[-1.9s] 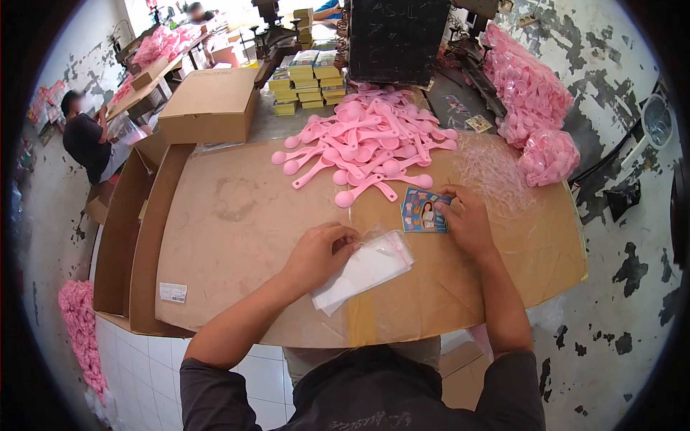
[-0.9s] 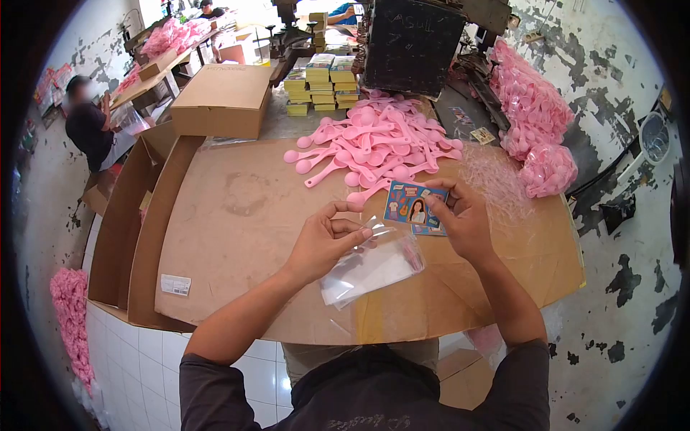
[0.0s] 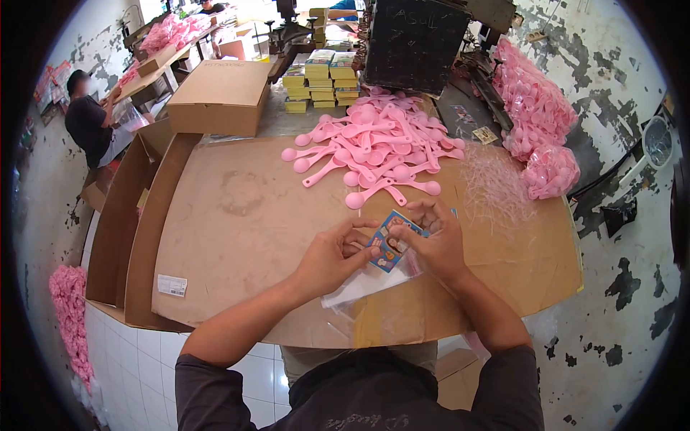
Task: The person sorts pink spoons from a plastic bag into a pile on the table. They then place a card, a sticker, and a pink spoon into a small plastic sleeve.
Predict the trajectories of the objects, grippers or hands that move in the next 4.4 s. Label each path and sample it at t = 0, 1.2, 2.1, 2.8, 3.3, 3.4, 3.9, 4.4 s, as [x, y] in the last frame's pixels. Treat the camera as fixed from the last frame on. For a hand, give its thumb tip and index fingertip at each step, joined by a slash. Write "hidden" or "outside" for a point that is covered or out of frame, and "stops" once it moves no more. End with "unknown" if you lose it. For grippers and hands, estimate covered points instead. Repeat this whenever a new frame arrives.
clear plastic sleeve: [369, 269] [354, 256] [353, 262] [355, 266] [355, 267] [355, 265] [357, 269] [369, 265]
blue picture card with yellow back: [392, 240] [356, 255] [355, 255] [357, 263] [357, 264] [357, 262] [355, 277] [366, 273]
pink plastic spoon: [391, 191] [397, 190] [414, 198] [402, 216] [402, 216] [399, 221] [360, 265] [377, 257]
pink plastic spoon: [367, 193] [367, 193] [361, 215] stops
left hand: [374, 252]/[375, 225] [358, 227]/[363, 216] [365, 233]/[368, 221] [368, 238]/[373, 225] [370, 242]/[374, 227] [369, 241]/[373, 226] [368, 244]/[380, 228] [373, 263]/[377, 219]
right hand: [399, 224]/[401, 211] [403, 196]/[399, 184] [440, 170]/[439, 161] [422, 181]/[423, 175] [422, 183]/[425, 175] [418, 188]/[421, 179] [416, 194]/[403, 190] [397, 231]/[395, 218]

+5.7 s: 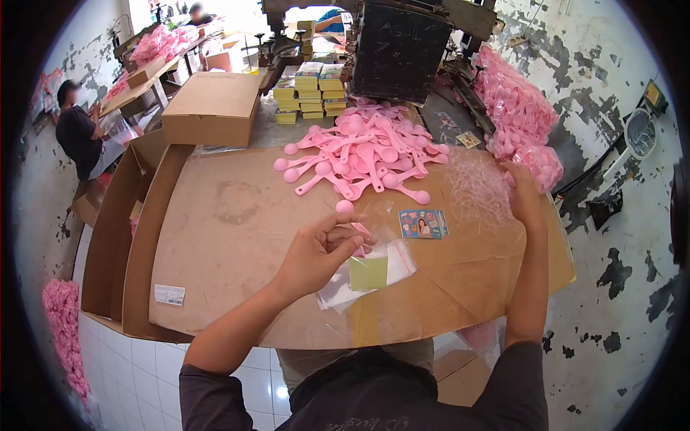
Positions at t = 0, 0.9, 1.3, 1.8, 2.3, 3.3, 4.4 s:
clear plastic sleeve: [367, 267] [374, 255] [375, 257] [376, 258] [356, 237] hidden hidden
blue picture card with yellow back: [368, 273] [374, 258] [375, 264] [376, 265] [358, 244] hidden hidden
blue picture card with yellow back: [423, 224] [423, 224] [423, 224] [423, 224] [423, 224] [427, 210] [399, 223]
left hand: [360, 239]/[364, 219] [357, 232]/[365, 225] [349, 233]/[360, 221] [356, 233]/[362, 224] [336, 224]/[337, 211] [360, 253]/[353, 242] [360, 244]/[361, 248]
right hand: [514, 178]/[509, 166] [391, 228]/[385, 221] [397, 228]/[389, 225] [395, 233]/[387, 222] [403, 221]/[393, 206] [432, 217]/[432, 205] [403, 228]/[399, 206]

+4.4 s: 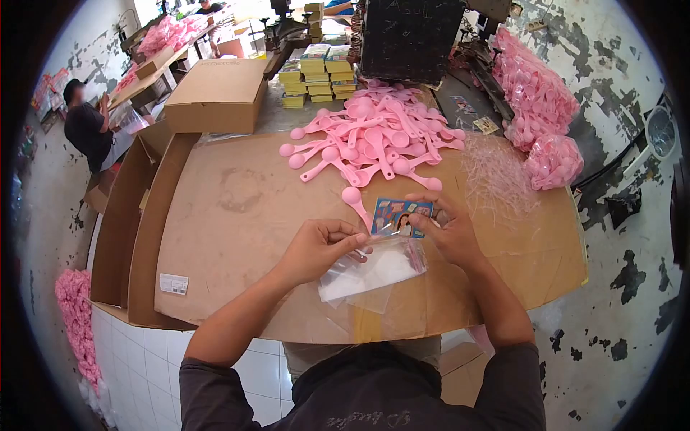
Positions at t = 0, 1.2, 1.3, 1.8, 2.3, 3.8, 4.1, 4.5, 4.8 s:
clear plastic sleeve: [375, 272] [354, 263] [353, 264] [352, 267] [343, 275] [339, 262] [346, 249] [352, 252] [366, 250]
blue picture card with yellow back: [403, 218] [357, 254] [357, 256] [357, 264] [352, 272] [346, 254] [350, 243] [353, 249] [367, 245]
pink plastic spoon: [420, 180] [387, 202] [386, 200] [380, 207] [344, 282] [339, 277] [341, 265] [345, 275] [359, 272]
left hand: [364, 237]/[366, 240] [360, 232]/[364, 224] [362, 235]/[367, 227] [359, 233]/[368, 228] [356, 236]/[368, 223] [335, 218]/[345, 203] [338, 213]/[349, 207] [338, 212]/[349, 211] [350, 224]/[357, 218]
right hand: [411, 220]/[407, 195] [396, 195]/[391, 157] [396, 191]/[396, 148] [390, 202]/[397, 160] [376, 248]/[369, 241] [505, 178]/[498, 175] [509, 176]/[503, 154] [374, 234]/[368, 214] [384, 225]/[377, 215]

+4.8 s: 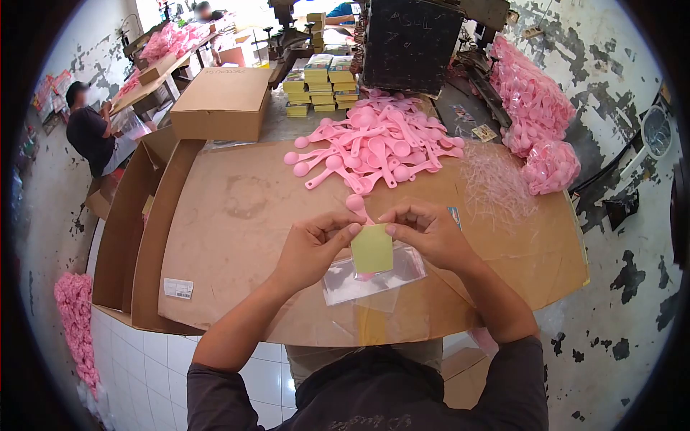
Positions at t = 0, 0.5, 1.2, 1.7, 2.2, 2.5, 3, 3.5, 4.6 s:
clear plastic sleeve: [372, 252] [377, 258] [371, 249] [223, 153] hidden hidden hidden hidden hidden
blue picture card with yellow back: [372, 249] [377, 256] [371, 245] [218, 150] hidden hidden hidden hidden hidden
pink plastic spoon: [364, 275] [370, 284] [368, 278] [246, 164] hidden hidden hidden hidden hidden
clear plastic sleeve: [377, 278] [377, 278] [377, 278] [377, 278] [377, 278] [374, 266] [370, 261] [361, 265] [353, 268]
blue picture card with yellow back: [452, 218] [452, 218] [452, 218] [452, 218] [435, 218] [435, 221] [407, 211] [361, 245] [339, 275]
pink plastic spoon: [362, 213] [362, 213] [362, 213] [362, 213] [362, 213] [362, 213] [362, 213] [362, 213] [389, 229]
left hand: [356, 229]/[362, 223] [355, 238]/[365, 230] [350, 227]/[359, 216] [205, 169]/[219, 154] [377, 245]/[368, 239] [363, 232]/[361, 217] [366, 236]/[361, 211] [367, 239]/[364, 214] [365, 240]/[369, 231]
right hand: [388, 229]/[381, 220] [400, 228]/[388, 224] [391, 243]/[379, 230] [433, 201]/[432, 183] [441, 216]/[443, 204] [436, 223]/[431, 211] [423, 215]/[422, 194] [390, 221]/[386, 214] [408, 217]/[388, 204]

